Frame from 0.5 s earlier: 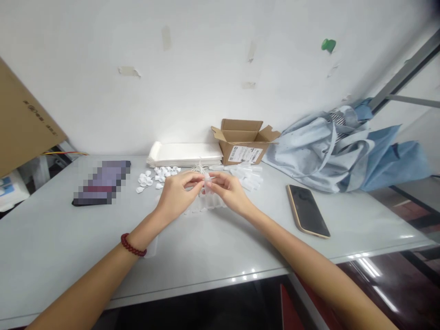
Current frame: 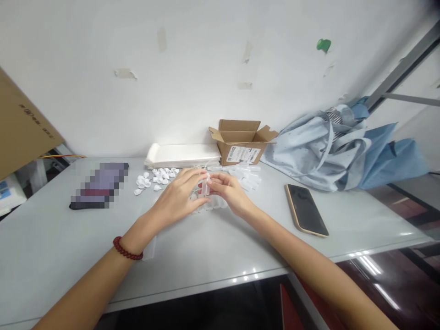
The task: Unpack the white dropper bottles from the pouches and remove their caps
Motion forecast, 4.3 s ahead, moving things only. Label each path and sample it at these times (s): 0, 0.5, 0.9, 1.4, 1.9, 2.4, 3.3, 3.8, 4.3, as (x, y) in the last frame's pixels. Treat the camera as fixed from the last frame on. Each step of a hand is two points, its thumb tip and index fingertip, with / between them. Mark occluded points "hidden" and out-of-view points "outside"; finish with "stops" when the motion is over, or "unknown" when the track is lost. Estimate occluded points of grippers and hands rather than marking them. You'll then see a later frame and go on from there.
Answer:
translucent dropper bottle with nozzle: (205, 187) (199, 197) (185, 217) (161, 256) (162, 245) stops
small white dropper nozzle cap: hidden hidden hidden hidden hidden hidden (187, 165) (188, 176) (192, 175)
translucent dropper bottle: hidden (214, 168) (214, 168) (214, 168) (214, 168) (214, 168) (213, 171) (216, 171) (211, 181)
left hand: (209, 197)/(212, 178) (205, 207)/(204, 182) (190, 229)/(191, 206) (159, 264)/(166, 241) (162, 255)/(174, 230) (188, 186)/(190, 185) (180, 170)/(188, 166) (187, 178)/(189, 177) (191, 179)/(193, 179)
right hand: (207, 182)/(205, 178) (200, 190)/(199, 189) (185, 214)/(182, 212) (171, 254)/(168, 247) (172, 252)/(170, 242) (214, 180)/(209, 178) (222, 175)/(214, 173) (218, 175)/(215, 170) (209, 185)/(206, 178)

